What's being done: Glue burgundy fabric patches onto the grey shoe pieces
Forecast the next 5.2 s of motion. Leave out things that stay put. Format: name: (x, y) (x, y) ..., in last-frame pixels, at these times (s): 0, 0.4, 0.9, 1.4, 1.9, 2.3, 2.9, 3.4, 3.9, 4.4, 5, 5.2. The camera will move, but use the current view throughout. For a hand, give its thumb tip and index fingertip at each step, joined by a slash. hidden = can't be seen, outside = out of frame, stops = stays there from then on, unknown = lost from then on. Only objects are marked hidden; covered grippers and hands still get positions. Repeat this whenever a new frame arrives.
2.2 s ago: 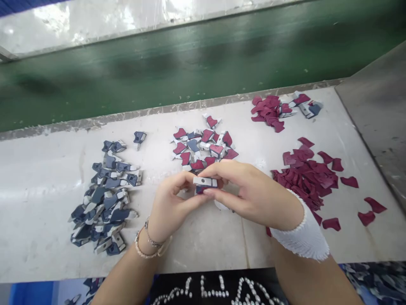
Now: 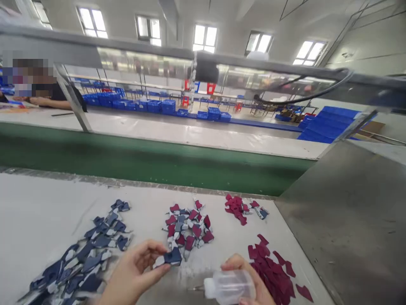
clear plastic glue bottle: (230, 287) (231, 256) (219, 259) (214, 264) (214, 264) (214, 268) (212, 281) (214, 279) (215, 280) (216, 283) (216, 286) (218, 277)
grey and navy shoe piece: (170, 258) (182, 256) (185, 263) (185, 266) (186, 265) (186, 263) (186, 262) (187, 263) (187, 264) (186, 263) stops
left hand: (168, 265)/(165, 254) (178, 245)/(181, 240) (192, 280)/(187, 248) (193, 284)/(187, 249) (194, 281)/(188, 250) (194, 280)/(188, 250) (193, 285)/(187, 250) (192, 284)/(188, 249) (192, 279)/(189, 250) (190, 276)/(187, 248) stops
right hand: outside/(223, 274) (234, 256)/(225, 253) (203, 276)/(207, 254) (195, 270)/(206, 263) (197, 265)/(204, 259) (193, 271)/(205, 268) (192, 285)/(197, 265) (190, 280)/(200, 267) (190, 282)/(201, 273) (191, 283)/(202, 275) (190, 284)/(200, 274) (195, 276)/(204, 272)

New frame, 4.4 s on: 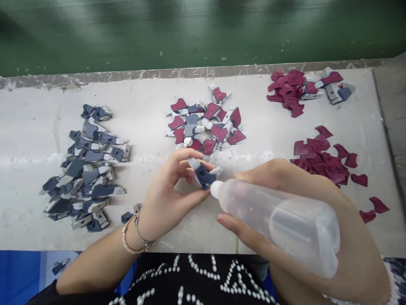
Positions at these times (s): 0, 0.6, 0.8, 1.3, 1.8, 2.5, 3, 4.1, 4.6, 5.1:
clear plastic glue bottle: (278, 222) (278, 226) (285, 213) (286, 209) (291, 211) (266, 184) (215, 202) stops
grey and navy shoe piece: (204, 175) (201, 173) (200, 173) (201, 174) (200, 172) (176, 158) (189, 169) (193, 161) stops
left hand: (211, 187)/(203, 157) (210, 186)/(199, 157) (209, 185)/(198, 159) (211, 185)/(198, 158) (211, 188)/(195, 158) (195, 172)/(171, 142) (210, 186)/(192, 164) (198, 172)/(193, 160) (205, 176)/(196, 158) (202, 175)/(195, 162)
right hand: (219, 215)/(241, 204) (217, 216)/(236, 204) (227, 206)/(247, 202) (228, 198)/(247, 193) (228, 207)/(253, 201) (257, 202)/(262, 156) (279, 185)/(268, 170) (206, 166)/(215, 166) (206, 160)/(215, 160) (206, 153)/(206, 148)

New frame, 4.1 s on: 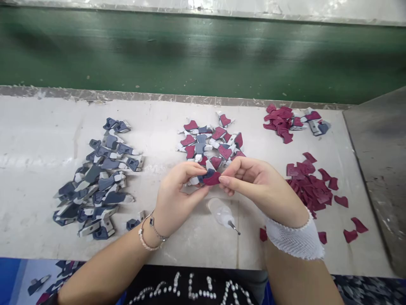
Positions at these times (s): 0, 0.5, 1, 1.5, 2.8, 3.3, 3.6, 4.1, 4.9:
grey and navy shoe piece: (204, 175) (205, 175) (207, 176) (211, 182) (217, 185) (219, 187) (218, 186) (213, 183) (215, 190)
burgundy fabric patch: (212, 179) (211, 178) (210, 179) (213, 187) (216, 193) (218, 195) (218, 194) (213, 189) (215, 198)
left hand: (208, 185)/(205, 175) (214, 189)/(208, 173) (211, 188)/(209, 176) (215, 196)/(213, 185) (218, 197)/(216, 190) (220, 200)/(219, 193) (220, 200)/(219, 192) (215, 196)/(211, 185) (219, 201)/(210, 194)
right hand: (218, 181)/(225, 181) (218, 175)/(225, 176) (219, 170)/(217, 165) (217, 176)/(215, 182) (225, 185)/(222, 189) (226, 186)/(226, 194) (226, 185)/(223, 193) (223, 192)/(213, 179) (227, 196)/(211, 186)

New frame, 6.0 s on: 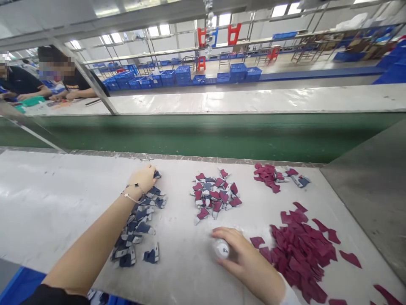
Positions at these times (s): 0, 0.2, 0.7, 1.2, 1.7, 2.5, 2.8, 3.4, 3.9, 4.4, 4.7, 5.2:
clear plastic glue bottle: (221, 247) (229, 245) (253, 209) (238, 204) (239, 212) (234, 216) (233, 216) (234, 218) (234, 219) (235, 220) (235, 220) (237, 224)
grey and navy shoe piece: (155, 175) (161, 175) (209, 210) (213, 219) (213, 220) (215, 223) stops
left hand: (160, 176)/(158, 173) (166, 176)/(163, 174) (205, 202)/(209, 201) (219, 229)/(215, 206) (220, 229)/(215, 208) (220, 233)/(216, 214) (221, 234)/(216, 215) (222, 235)/(216, 215) (221, 235)/(217, 216) (216, 237)/(216, 216) stops
right hand: (222, 263)/(213, 238) (221, 253)/(216, 236) (252, 221)/(243, 200) (247, 228)/(232, 207) (233, 224)/(233, 208) (224, 222)/(230, 215) (222, 224)/(229, 217) (224, 227)/(230, 218) (223, 226)/(229, 220) (223, 231)/(229, 225) (224, 230)/(229, 224) (225, 236)/(229, 230)

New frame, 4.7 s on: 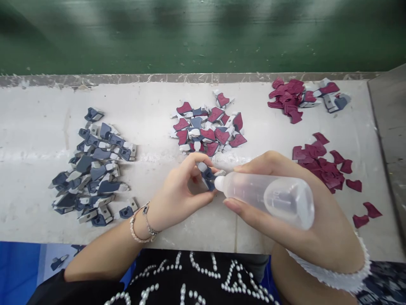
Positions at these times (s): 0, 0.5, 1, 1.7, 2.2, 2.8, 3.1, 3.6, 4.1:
clear plastic glue bottle: (268, 197) (269, 202) (273, 201) (270, 202) (271, 202) (274, 199) (279, 192) (292, 195) (252, 199)
grey and navy shoe piece: (208, 176) (207, 174) (208, 174) (207, 173) (206, 173) (208, 174) (208, 174) (204, 172) (193, 159)
left hand: (211, 191)/(212, 168) (210, 189)/(210, 165) (208, 188)/(210, 167) (208, 188)/(210, 167) (208, 184)/(209, 165) (211, 185)/(209, 165) (212, 185)/(209, 166) (214, 184)/(204, 163) (209, 171)/(193, 154)
right hand: (227, 198)/(237, 189) (228, 206)/(236, 196) (226, 201)/(235, 187) (228, 204)/(237, 195) (229, 202)/(239, 196) (232, 197)/(244, 193) (234, 189)/(250, 181) (241, 201)/(259, 186) (238, 209)/(236, 182)

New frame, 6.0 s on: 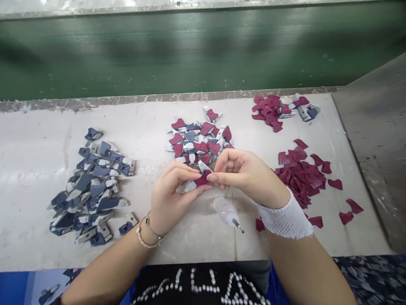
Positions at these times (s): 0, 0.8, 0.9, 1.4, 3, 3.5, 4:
grey and navy shoe piece: (200, 176) (204, 182) (204, 183) (201, 177) (215, 186) stops
burgundy fabric patch: (203, 179) (206, 187) (207, 188) (203, 182) (217, 187) stops
left hand: (207, 187)/(200, 178) (211, 197)/(202, 186) (211, 198)/(204, 187) (207, 191)/(198, 175) unknown
right hand: (206, 180)/(219, 174) (210, 177)/(208, 186) (212, 179)/(212, 188) (212, 179)/(204, 174) (244, 178)/(235, 166) (250, 182)/(241, 171) (233, 234)/(217, 205)

